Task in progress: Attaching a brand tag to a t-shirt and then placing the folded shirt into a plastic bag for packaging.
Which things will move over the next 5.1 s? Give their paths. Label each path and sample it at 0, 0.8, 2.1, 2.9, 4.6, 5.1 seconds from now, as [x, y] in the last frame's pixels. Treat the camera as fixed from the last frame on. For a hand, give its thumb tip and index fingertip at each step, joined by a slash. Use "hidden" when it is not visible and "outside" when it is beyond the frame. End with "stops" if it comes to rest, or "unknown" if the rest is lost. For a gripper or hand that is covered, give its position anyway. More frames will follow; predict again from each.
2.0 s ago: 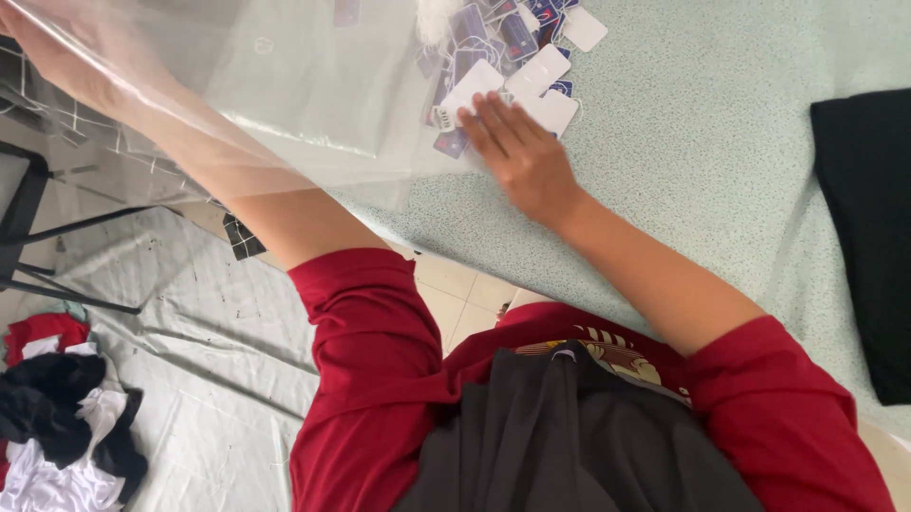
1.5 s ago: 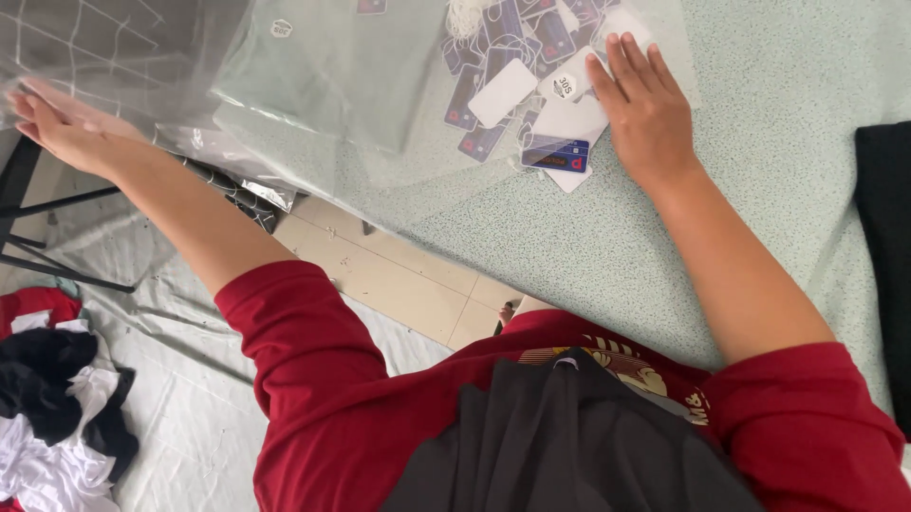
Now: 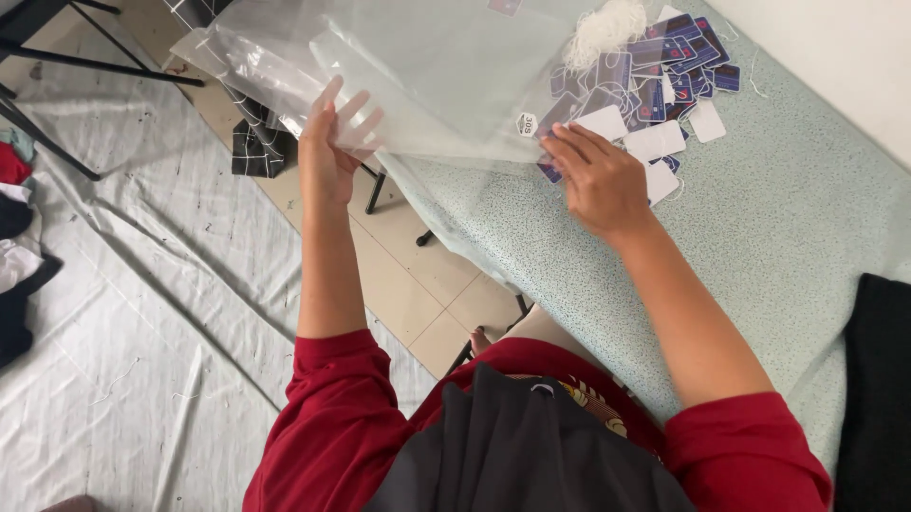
black folded t-shirt: [878, 398] [878, 398] [878, 398] [878, 398] [848, 443] [852, 447]
blue and white brand tag with string: [616, 193] [616, 193] [603, 197] outside outside outside
clear plastic bag: [512, 71] [799, 148] stops
clear plastic bag with size sticker: [370, 78] [201, 58] [269, 44] hidden hidden hidden
left hand: [326, 103]/[339, 77] [208, 64]/[191, 47] [300, 205]/[302, 189] [908, 380]/[899, 401] outside/[895, 479] outside
right hand: [564, 154]/[546, 140] [643, 128]/[623, 113] [588, 210]/[600, 174] outside outside outside

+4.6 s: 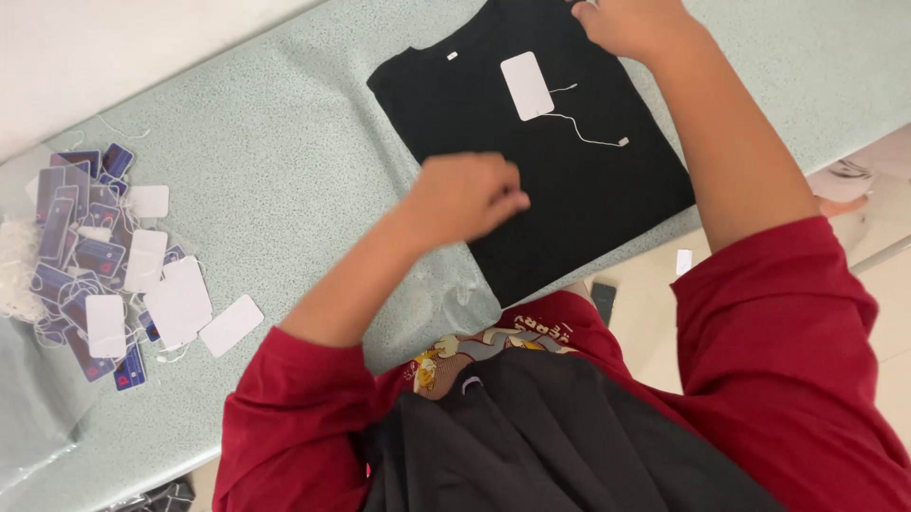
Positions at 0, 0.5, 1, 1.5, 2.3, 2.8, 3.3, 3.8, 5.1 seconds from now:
blue and white brand tag with string: [527, 85] [527, 74] [489, 49] [498, 59] [497, 52] [494, 43] [486, 46] [481, 45] [484, 53]
left hand: [519, 195]/[502, 196] [457, 63]/[448, 44] [439, 46]/[439, 48] [440, 51]/[439, 46] [441, 52]/[437, 47] stops
right hand: [584, 13]/[576, 12] [560, 54]/[559, 61] [452, 29]/[450, 9] [456, 41]/[454, 39] [452, 43]/[451, 42] [450, 44]/[445, 37] [454, 43]/[439, 37] [450, 35]/[434, 27] [452, 47]/[446, 47]

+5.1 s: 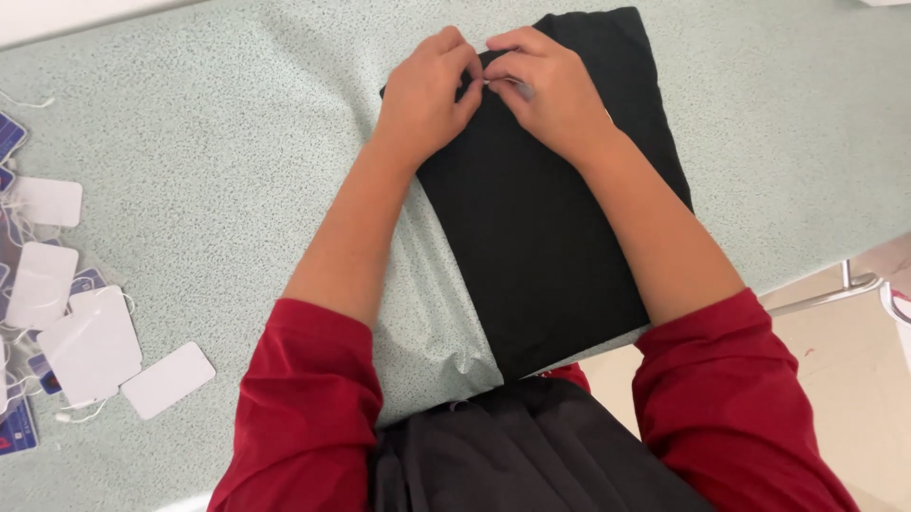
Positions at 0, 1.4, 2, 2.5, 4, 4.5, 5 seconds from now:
blue and white brand tag with string: [527, 90] [532, 90] [536, 89] [534, 86] [532, 101] [556, 46] [562, 38]
left hand: [477, 81]/[473, 81] [473, 82]/[470, 85] [475, 85]/[471, 83] [478, 88]/[475, 86] [458, 55]/[462, 65] [390, 1]/[382, 19] [430, 18]/[426, 40]
right hand: [494, 79]/[488, 78] [502, 81]/[489, 78] [505, 85]/[494, 75] [498, 84]/[499, 92] [545, 123]/[524, 93] [564, 41]/[565, 32] [571, 19]/[574, 15]

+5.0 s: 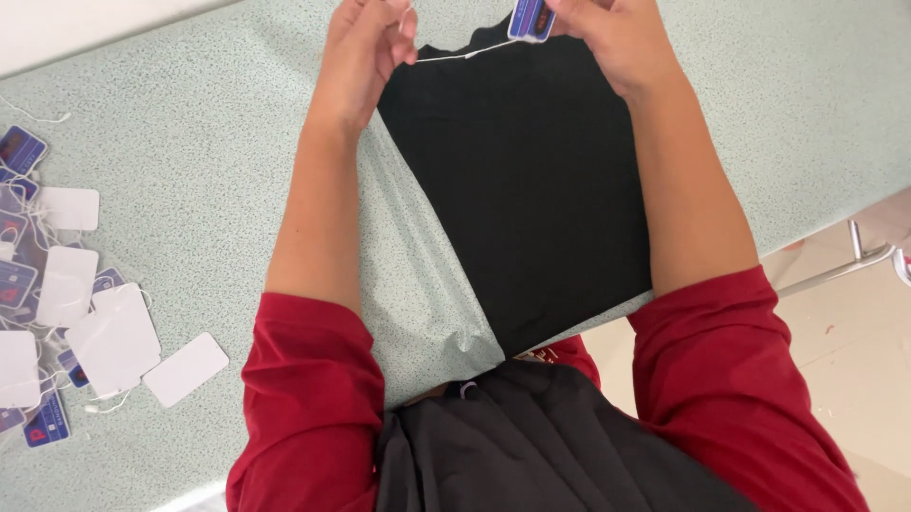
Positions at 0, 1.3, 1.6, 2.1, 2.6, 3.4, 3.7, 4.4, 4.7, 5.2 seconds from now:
blue and white brand tag with string: [532, 17] [517, 37] [510, 40] [513, 44] [509, 48] [501, 56] [505, 56] [499, 47] stops
left hand: [406, 7]/[404, 28] [462, 31]/[466, 29] [473, 41]/[479, 44] [475, 54]/[483, 33] [475, 49]/[477, 28] [471, 49]/[473, 30] [472, 48]/[479, 38] [478, 43]/[479, 34] [477, 41]/[477, 30] [475, 40]/[475, 28]
right hand: outside [531, 26]/[553, 11] [513, 79]/[503, 70] [499, 57]/[490, 57] [483, 60]/[484, 46] [488, 53]/[481, 48] [487, 50]/[486, 47] stops

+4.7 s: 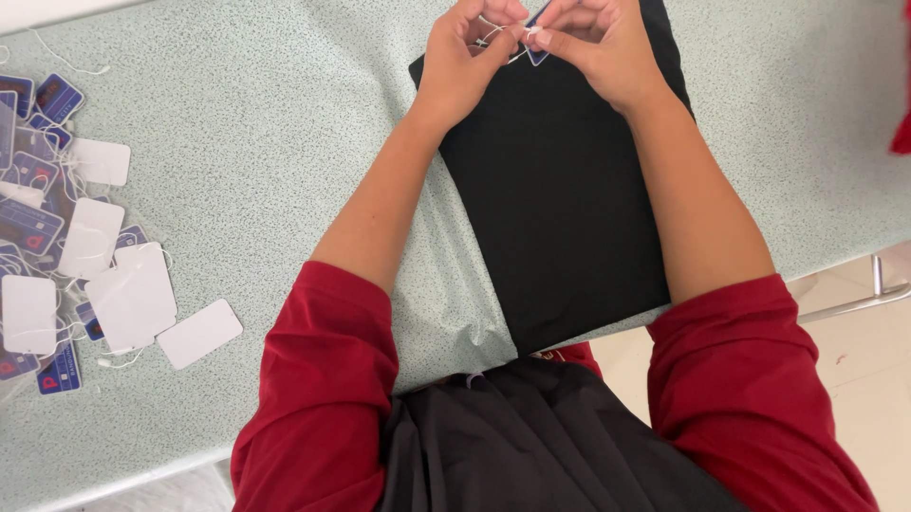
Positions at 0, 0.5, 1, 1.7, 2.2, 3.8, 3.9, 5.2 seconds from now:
blue and white brand tag with string: [541, 37] [538, 40] [536, 39] [536, 33] [538, 28] [558, 25] [557, 28] [613, 17]
left hand: [521, 30]/[522, 19] [519, 29]/[520, 17] [519, 30]/[521, 16] [519, 26]/[519, 7] [525, 30]/[524, 11] [550, 73]/[509, 43] [541, 63]/[503, 41] [472, 61]/[475, 70]

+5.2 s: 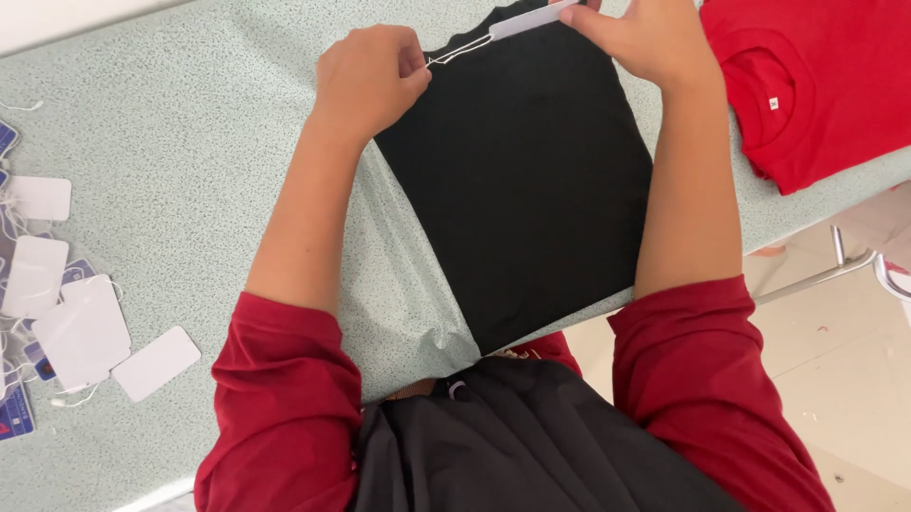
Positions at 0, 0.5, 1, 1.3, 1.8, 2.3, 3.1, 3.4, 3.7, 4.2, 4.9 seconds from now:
black folded t-shirt: [510, 171] [510, 171] [507, 172] [502, 171] [487, 258] stops
blue and white brand tag with string: [530, 20] [509, 108] [527, 114] [527, 114] [527, 114] [527, 114] [527, 114] [527, 114] hidden hidden hidden
clear plastic bag: hidden hidden hidden hidden hidden hidden [216, 361] [266, 361] [286, 333] [287, 332] [257, 260]
left hand: [412, 71]/[416, 80] [410, 97]/[407, 80] [480, 94]/[468, 28] [480, 99]/[470, 37] [512, 43]/outside unknown

